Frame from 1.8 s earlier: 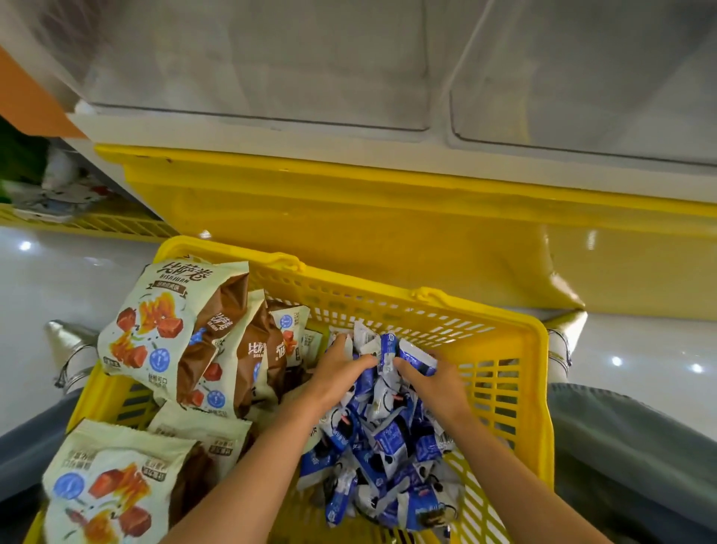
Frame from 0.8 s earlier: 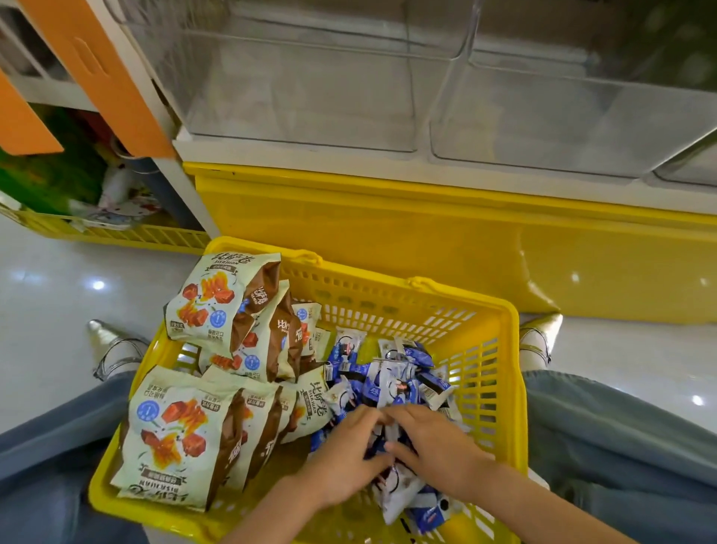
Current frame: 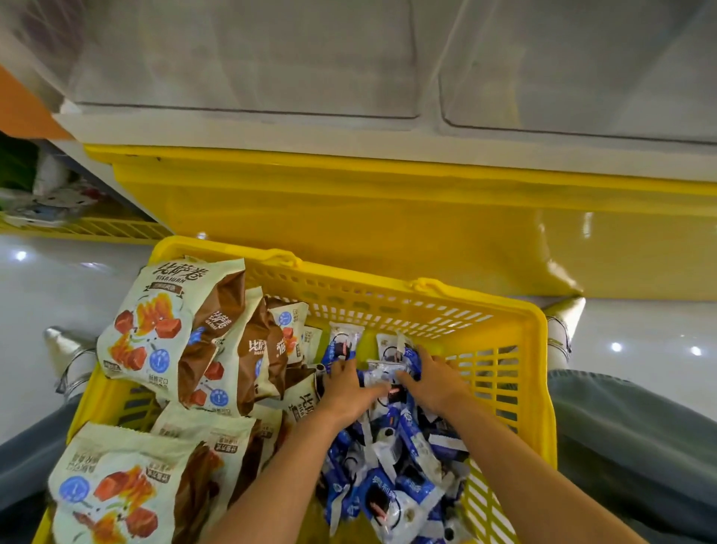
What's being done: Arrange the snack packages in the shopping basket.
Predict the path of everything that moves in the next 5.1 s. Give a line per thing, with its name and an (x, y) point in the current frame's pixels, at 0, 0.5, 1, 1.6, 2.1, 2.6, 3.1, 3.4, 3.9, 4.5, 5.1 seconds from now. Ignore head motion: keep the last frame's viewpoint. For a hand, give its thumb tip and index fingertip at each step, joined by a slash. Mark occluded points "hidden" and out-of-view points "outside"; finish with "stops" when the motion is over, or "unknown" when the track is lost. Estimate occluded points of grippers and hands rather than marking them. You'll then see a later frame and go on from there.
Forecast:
bunch of small blue and white cookie packets: (387, 437) (391, 436) (392, 435) (381, 454) (376, 460) (378, 464) (379, 457) (378, 457) (384, 469) (394, 445) (385, 430)
left hand: (389, 377)/(353, 351) (389, 404)/(368, 377) (374, 401)/(363, 402) (356, 360)/(347, 357) (349, 382)/(331, 356) (336, 398)/(300, 356) (326, 392)/(294, 357) (329, 404)/(299, 366) (331, 408)/(304, 384) (413, 440)/(394, 401) (366, 427)/(335, 396)
right hand: (394, 369)/(419, 337) (389, 374)/(401, 357) (381, 369)/(402, 331) (400, 368)/(422, 339) (371, 499)/(391, 413) (400, 466)/(410, 416) outside/(394, 495) (417, 516)/(397, 459) (405, 393)/(427, 346) (433, 400)/(453, 356) (398, 377)/(430, 354)

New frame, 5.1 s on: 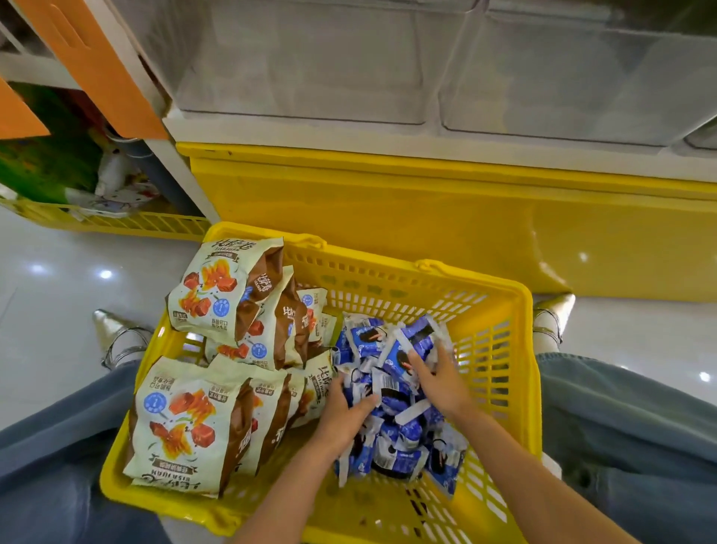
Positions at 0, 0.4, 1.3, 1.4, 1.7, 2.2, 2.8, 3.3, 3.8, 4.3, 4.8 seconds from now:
bunch of small blue and white cookie packets: (394, 398) (391, 390) (395, 386) (400, 386) (393, 386) (391, 394) (397, 400) (388, 396) (388, 392) (391, 391) (380, 395)
left hand: (377, 393)/(349, 370) (353, 379)/(350, 370) (392, 369)/(373, 352) (407, 373)/(396, 354) (376, 423)/(358, 379) (350, 425)/(348, 423) (384, 364)/(390, 333) (163, 353)/(154, 330) (163, 344)/(151, 325) (164, 342)/(157, 326) (158, 343)/(151, 324)
right hand: (406, 350)/(434, 336) (419, 344)/(426, 337) (410, 378)/(421, 344) (420, 378)/(426, 347) (409, 371)/(431, 338) (378, 364)/(384, 335) (405, 340)/(400, 324) (343, 359)/(326, 335) (350, 350)/(339, 343) (344, 360)/(335, 331) (343, 344)/(345, 328)

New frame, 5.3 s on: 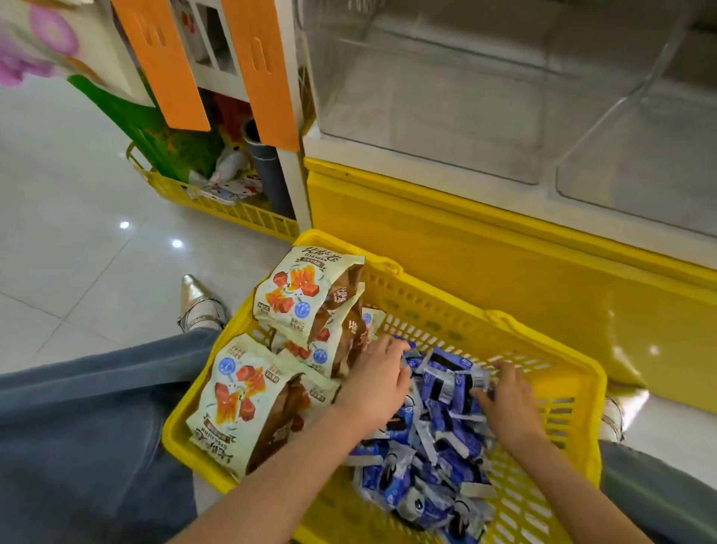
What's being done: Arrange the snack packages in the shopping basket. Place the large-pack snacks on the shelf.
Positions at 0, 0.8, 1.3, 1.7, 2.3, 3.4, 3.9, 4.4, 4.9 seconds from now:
cream and brown pizza-roll snack bag: (305, 292) (305, 292) (305, 292) (305, 292) (305, 292) (305, 291) (257, 286) (198, 310) (188, 322)
cream and brown pizza-roll snack bag: (244, 404) (244, 404) (244, 404) (244, 404) (244, 404) (244, 404) (244, 404) (238, 416) (374, 329)
bunch of small blue and white cookie packets: (429, 437) (428, 432) (444, 439) (441, 440) (447, 450) (423, 448) stops
left hand: (408, 358)/(411, 337) (416, 356)/(393, 354) (451, 398)/(439, 374) (413, 413)/(402, 382) (439, 438)/(434, 412) (278, 311)/(266, 292) (240, 303)/(245, 262) (198, 332)/(170, 287) (201, 340)/(163, 311)
right hand: (470, 387)/(495, 363) (468, 387)/(500, 370) (478, 377)/(485, 365) (491, 402)/(494, 386) (445, 434)/(446, 407) (326, 250)/(370, 246) (270, 251)/(289, 202) (237, 396)/(273, 355) (392, 335)/(425, 322)

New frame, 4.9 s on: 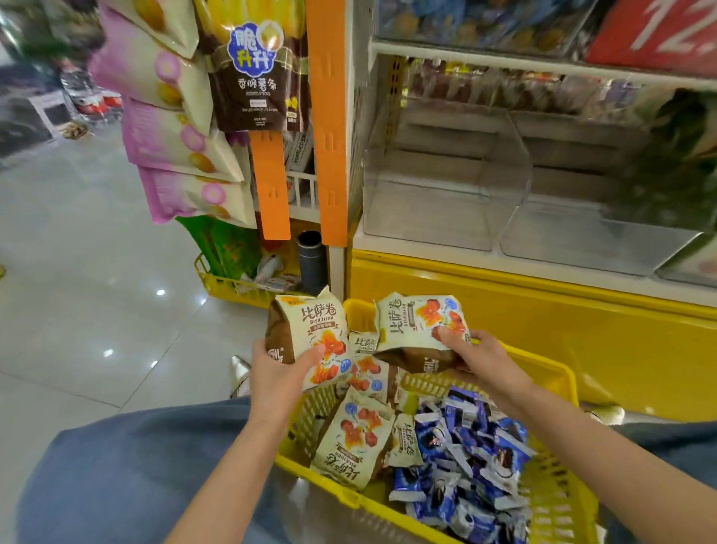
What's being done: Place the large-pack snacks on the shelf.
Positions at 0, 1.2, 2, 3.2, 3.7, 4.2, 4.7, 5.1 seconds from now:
cream and brown pizza-roll snack bag: (310, 339) (481, 201) (465, 165) (569, 218) (623, 181) (586, 171) (580, 169) (591, 166)
cream and brown pizza-roll snack bag: (421, 331) (585, 206) (544, 160) (532, 161) stops
left hand: (323, 345)/(293, 335) (508, 204)/(465, 182) (480, 157)/(449, 161) (558, 226)/(557, 183) (592, 213)/(581, 212) (513, 201)/(500, 206) (510, 201)/(499, 214) (517, 207)/(505, 209)
right hand: (434, 329)/(448, 330) (613, 200)/(576, 222) (538, 165)/(552, 164) (602, 215)/(597, 174) (622, 177)/(655, 150) (590, 168)/(598, 127) (583, 157)/(592, 126) (559, 204)/(565, 185)

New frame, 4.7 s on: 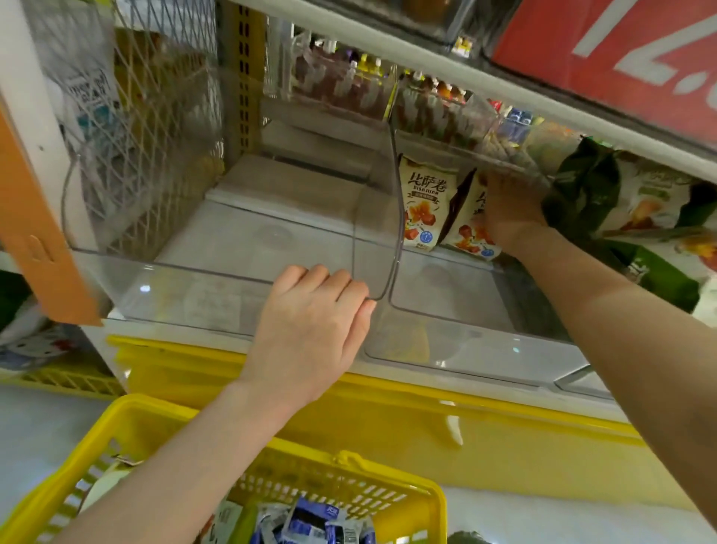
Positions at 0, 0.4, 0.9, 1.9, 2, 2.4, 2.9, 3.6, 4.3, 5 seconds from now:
cream and brown pizza-roll snack bag: hidden hidden hidden outside outside outside outside outside (352, 331) (370, 421)
cream and brown pizza-roll snack bag: (160, 517) (160, 517) (160, 517) (156, 522) (156, 522) (154, 524) (156, 524) (491, 283) (434, 220) (429, 221)
left hand: (366, 291)/(354, 303) (374, 307)/(362, 295) (29, 522)/(62, 482) outside outside outside outside (181, 489)/(189, 367) (347, 318)/(309, 272) (380, 412)/(352, 307)
right hand: (479, 208)/(491, 169) (441, 297)/(452, 262) outside/(228, 503) outside outside (122, 518)/(153, 497) (123, 536)/(153, 535) (514, 292)/(489, 291) (424, 229)/(438, 228) (421, 250)/(404, 228)

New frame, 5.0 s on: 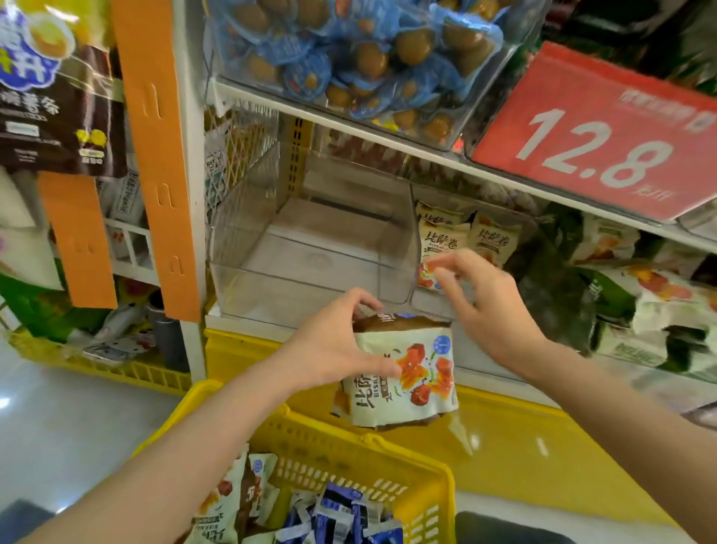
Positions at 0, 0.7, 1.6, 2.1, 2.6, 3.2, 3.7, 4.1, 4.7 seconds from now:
cream and brown pizza-roll snack bag: (400, 372) (421, 334) (512, 258) (492, 262) stops
cream and brown pizza-roll snack bag: (224, 499) (224, 499) (224, 499) (224, 499) (224, 499) (224, 499) (210, 492) (191, 502) outside
left hand: (406, 369)/(387, 305) (405, 350)/(404, 334) (403, 302)/(391, 311) (399, 300)/(389, 311) (392, 308)/(386, 295) (197, 440)/(200, 419) (107, 507)/(99, 526) (99, 516)/(100, 527) (204, 529)/(203, 468)
right hand: (432, 268)/(421, 255) (447, 325)/(437, 327) (510, 252)/(530, 253) (485, 263)/(500, 253) (473, 282)/(479, 265) (317, 466)/(320, 440) (215, 499)/(246, 481) (198, 509)/(222, 495) (193, 524)/(198, 507)

